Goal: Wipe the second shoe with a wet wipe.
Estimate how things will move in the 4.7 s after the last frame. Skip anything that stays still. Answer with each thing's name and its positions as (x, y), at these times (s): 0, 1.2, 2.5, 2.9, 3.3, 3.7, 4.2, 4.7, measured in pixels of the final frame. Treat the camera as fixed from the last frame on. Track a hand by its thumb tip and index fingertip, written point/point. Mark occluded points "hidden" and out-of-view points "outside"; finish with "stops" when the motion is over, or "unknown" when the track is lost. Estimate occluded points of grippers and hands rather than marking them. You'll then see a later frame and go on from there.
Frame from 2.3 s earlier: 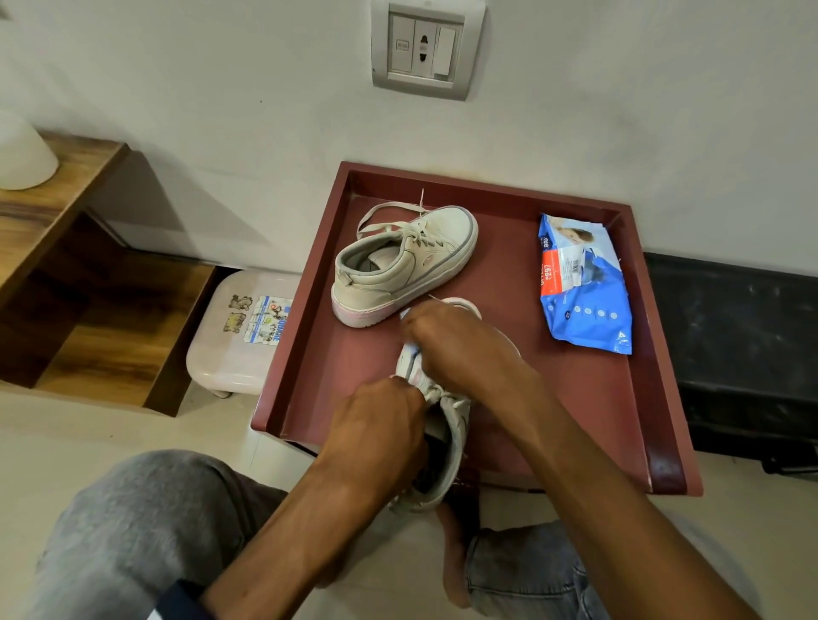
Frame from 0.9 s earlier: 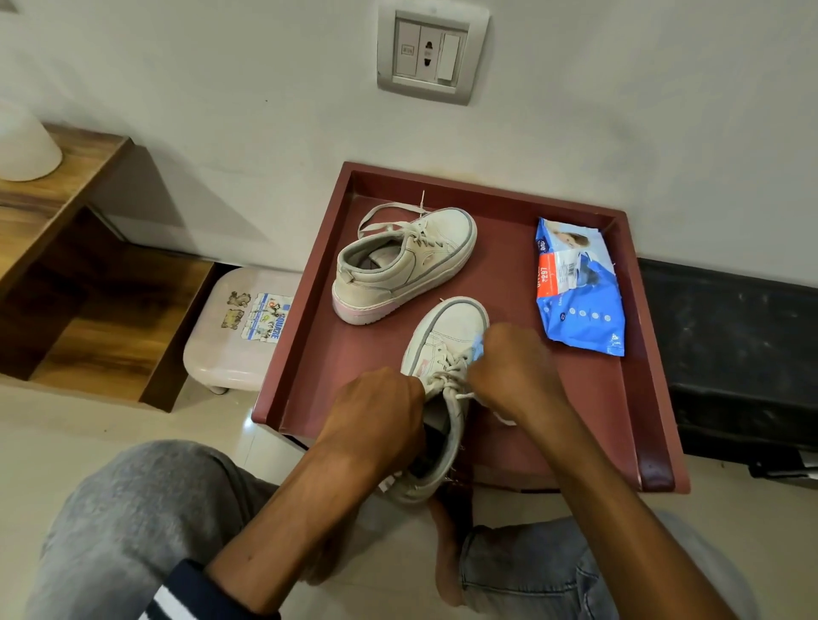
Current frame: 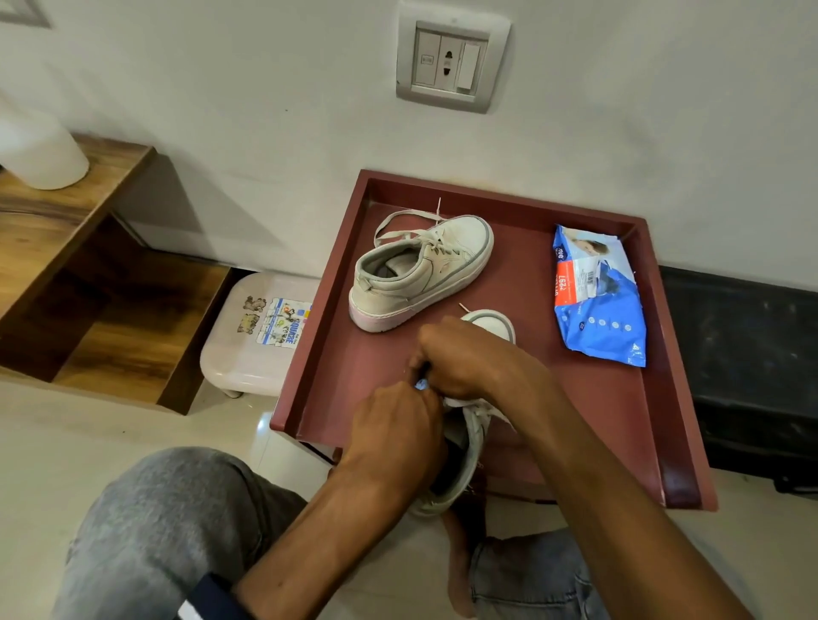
white sneaker: (465, 415) (462, 408) (469, 413) (472, 408) (470, 407) (463, 404) (466, 380) (302, 220)
light blue wet wipe: (422, 382) (505, 370) (421, 377) (486, 315) (517, 358) (546, 345) (560, 356) (397, 318)
left hand: (430, 409)/(423, 404) (435, 412)/(421, 409) (426, 406)/(423, 399) (428, 410)/(419, 403) (431, 411)/(419, 407) (433, 416)/(415, 412) (420, 383)/(410, 393) (243, 272)/(260, 248)
right hand: (427, 380)/(402, 377) (506, 379)/(515, 379) (437, 376)/(417, 374) (503, 320)/(489, 317) (522, 376)/(526, 384) (568, 328)/(558, 334) (585, 315)/(569, 336) (380, 307)/(380, 251)

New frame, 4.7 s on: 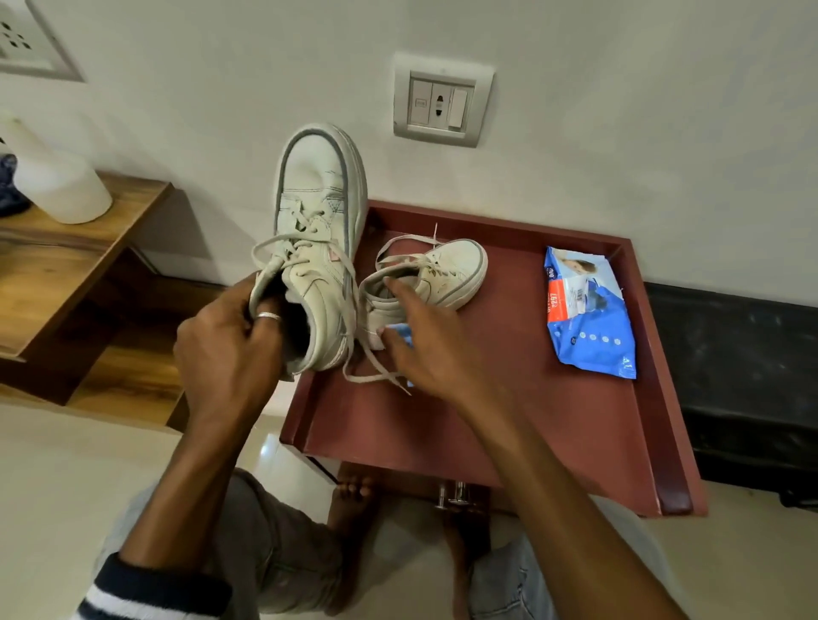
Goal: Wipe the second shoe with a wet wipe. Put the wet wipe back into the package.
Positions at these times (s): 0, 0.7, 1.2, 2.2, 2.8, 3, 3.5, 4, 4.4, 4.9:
white sneaker: (313, 249) (340, 298) (396, 319) (411, 289) (414, 289) (418, 289) (407, 299) stops
white sneaker: (428, 284) (502, 321) (492, 345) (473, 312) stops
light blue wet wipe: (399, 336) (525, 419) (496, 399) (474, 364) (511, 337) (514, 316) (616, 297) (601, 297) (593, 303) (592, 291)
left hand: (260, 296)/(275, 274) (292, 308)/(306, 301) (384, 306)/(376, 322) (401, 336)/(404, 292) (423, 326)/(404, 279) (446, 322)/(418, 281) (553, 330)/(545, 304) (587, 396)/(585, 343) (583, 402)/(578, 345) (586, 408)/(581, 346)
right hand: (383, 326)/(382, 274) (471, 344)/(513, 346) (457, 384)/(496, 378) (451, 358)/(465, 346) (489, 318)/(501, 300) (528, 318)/(528, 292) (613, 299)/(613, 284) (609, 296)/(608, 285) (582, 318)/(601, 298) (601, 289)/(604, 277)

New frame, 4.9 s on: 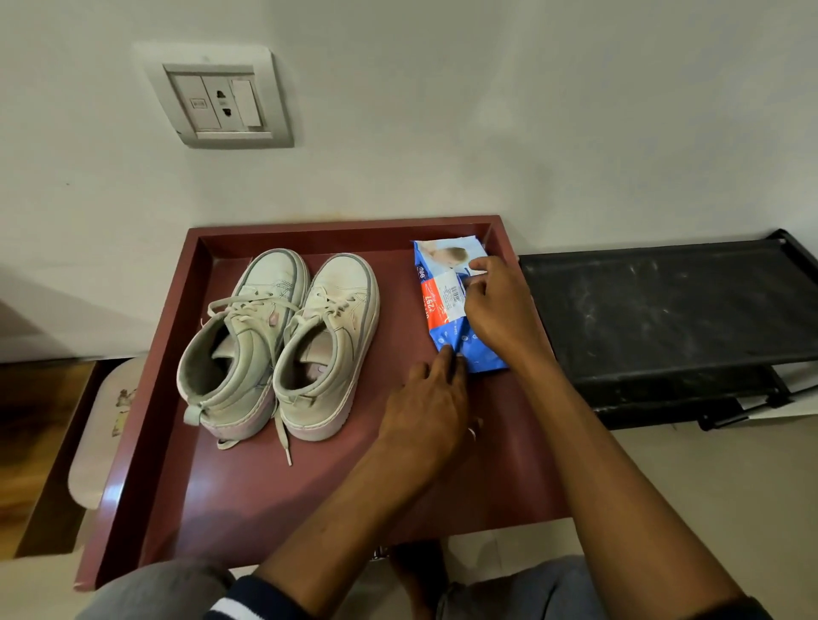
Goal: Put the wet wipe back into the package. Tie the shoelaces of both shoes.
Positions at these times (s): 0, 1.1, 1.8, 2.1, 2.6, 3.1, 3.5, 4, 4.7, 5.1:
white sneaker: (243, 343) (244, 336) (248, 340) (237, 408) (250, 429) (231, 437) (202, 442) (163, 456) (125, 468) (129, 467)
white sneaker: (327, 344) (301, 342) (321, 350) (287, 383) stops
left hand: (477, 415)/(462, 346) (226, 464)/(206, 399) (254, 391)/(234, 387) (240, 507)/(241, 456) (208, 373)/(200, 377) (200, 366)/(207, 376) (85, 310)/(133, 317) outside outside outside
right hand: (470, 279)/(472, 264) (246, 441)/(273, 405) (332, 395)/(359, 374) (261, 415)/(280, 416) (258, 434)/(257, 397) (210, 367)/(201, 350) (254, 265)/(238, 245) (22, 85)/(11, 66) outside outside

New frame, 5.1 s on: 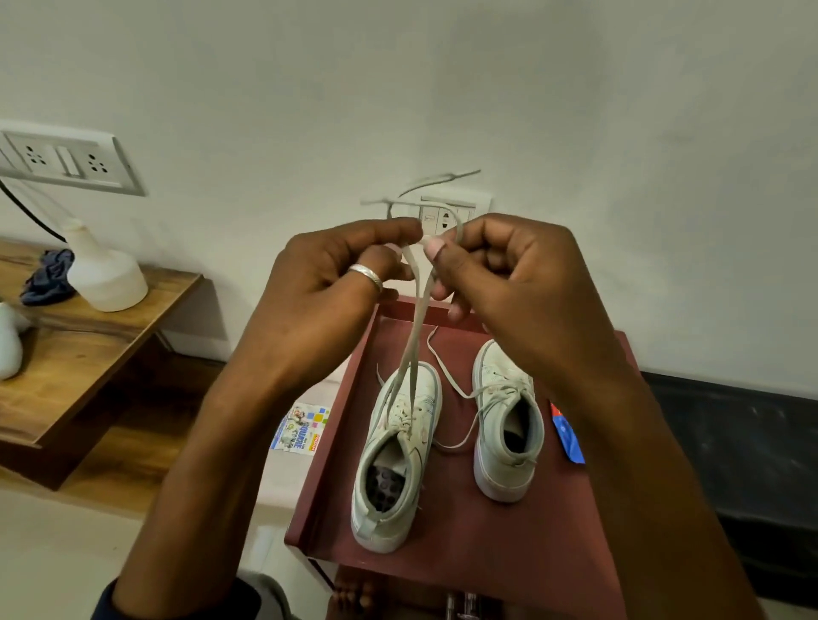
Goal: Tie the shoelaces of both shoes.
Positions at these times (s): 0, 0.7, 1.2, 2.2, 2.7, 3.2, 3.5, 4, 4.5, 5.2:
white sneaker: (396, 454) (404, 451) (406, 452) (406, 453) (403, 453) (401, 453) (401, 455) (398, 455) (393, 432) (393, 433)
left hand: (385, 246)/(422, 224) (428, 310)/(459, 262) (456, 313)/(462, 288) (418, 268)/(426, 271) (388, 276)/(386, 270) (351, 270)/(321, 253) (399, 351)/(391, 278) (311, 368)/(318, 363) (246, 390)/(250, 385) (330, 382)/(349, 365)
right hand: (433, 237)/(431, 262) (444, 268)/(438, 293) (458, 277)/(447, 324) (458, 258)/(445, 242) (504, 254)/(477, 262) (517, 282)/(498, 284) (494, 329)/(514, 274) (538, 384)/(529, 380) (572, 401)/(559, 402) (514, 381)/(502, 372)

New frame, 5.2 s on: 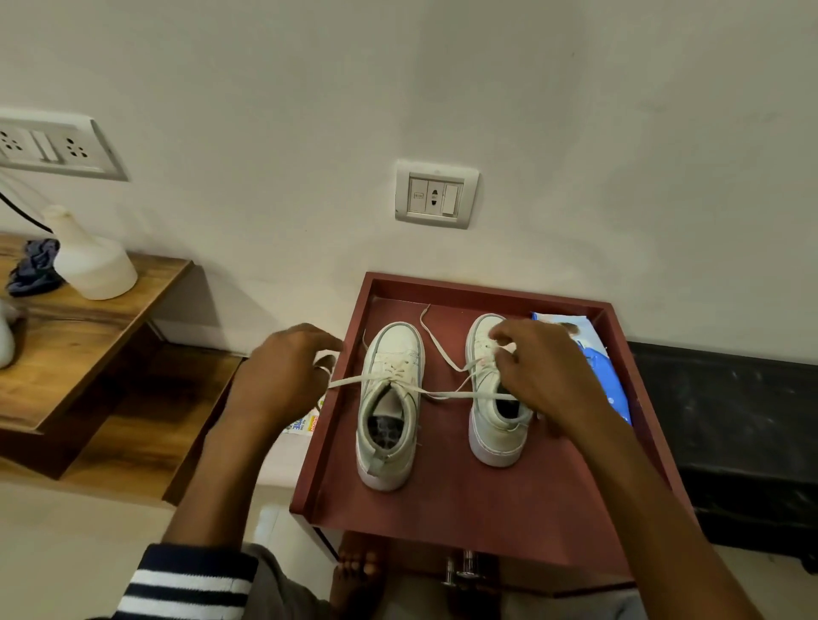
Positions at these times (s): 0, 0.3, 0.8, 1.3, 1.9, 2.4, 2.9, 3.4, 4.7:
left hand: (327, 357)/(345, 340) (369, 394)/(388, 365) (360, 382)/(375, 383) (379, 358)/(377, 382) (391, 330)/(396, 323) (397, 347)/(400, 327) (398, 349)/(399, 340) (407, 360)/(398, 352) (392, 343)/(393, 346)
right hand: (505, 349)/(494, 342) (419, 387)/(404, 364) (439, 388)/(427, 396) (403, 359)/(406, 390) (404, 332)/(399, 326) (409, 340)/(404, 329) (406, 347)/(401, 338) (408, 336)/(403, 339) (398, 348)/(402, 345)

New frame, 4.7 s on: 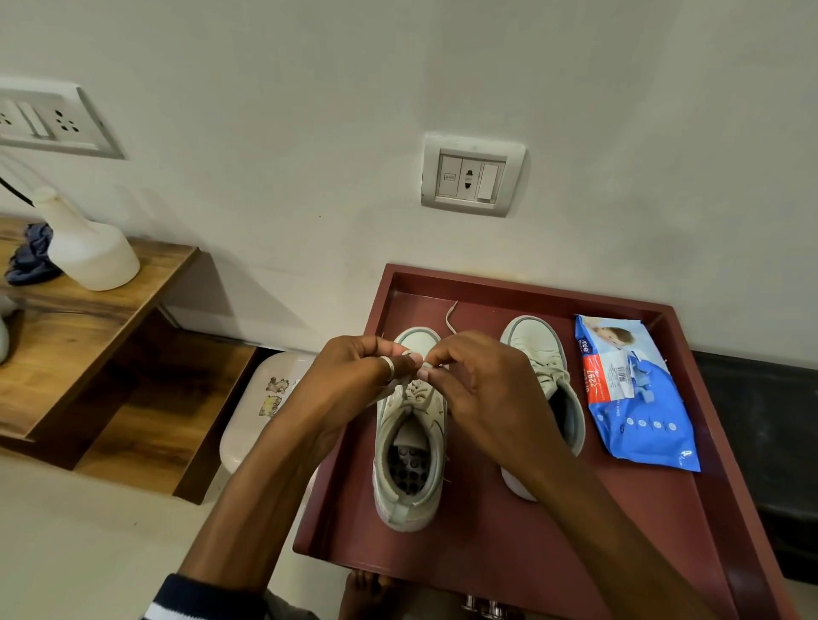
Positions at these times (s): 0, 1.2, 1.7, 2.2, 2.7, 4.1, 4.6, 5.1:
white sneaker: (542, 396) (542, 396) (542, 396) (542, 396) (542, 396) (529, 429) stops
left hand: (414, 360)/(415, 362) (340, 371)/(337, 391) (364, 353)/(372, 335) (368, 414)/(392, 391) (363, 410)/(379, 403) (442, 346)/(444, 341) (519, 386)/(503, 418) (518, 382)/(535, 391)
right hand: (422, 368)/(426, 365) (506, 394)/(516, 416) (513, 345)/(504, 325) (430, 404)/(429, 384) (444, 400)/(433, 394) (557, 373)/(552, 388) (532, 375)/(540, 396) (560, 360)/(548, 354)

